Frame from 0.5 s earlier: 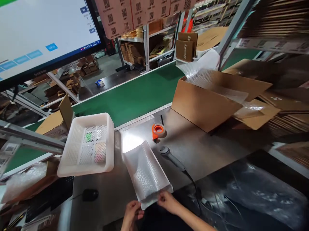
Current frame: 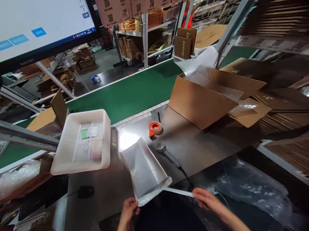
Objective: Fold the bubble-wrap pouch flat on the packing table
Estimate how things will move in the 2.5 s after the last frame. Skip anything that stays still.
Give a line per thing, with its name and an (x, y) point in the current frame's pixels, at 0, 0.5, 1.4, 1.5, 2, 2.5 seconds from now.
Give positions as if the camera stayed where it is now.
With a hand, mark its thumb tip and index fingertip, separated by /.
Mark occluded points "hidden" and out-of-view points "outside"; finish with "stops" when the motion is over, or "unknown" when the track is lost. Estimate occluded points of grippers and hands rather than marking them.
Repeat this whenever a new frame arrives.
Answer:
bubble-wrap pouch with a white box inside: (144, 171) (144, 173) (139, 165) (140, 169) (147, 181) (141, 166)
left hand: (142, 200)/(138, 202) (124, 199)/(125, 188) (115, 180)/(119, 166) (114, 177)/(118, 165) (134, 199)/(132, 179) (119, 185)/(124, 175)

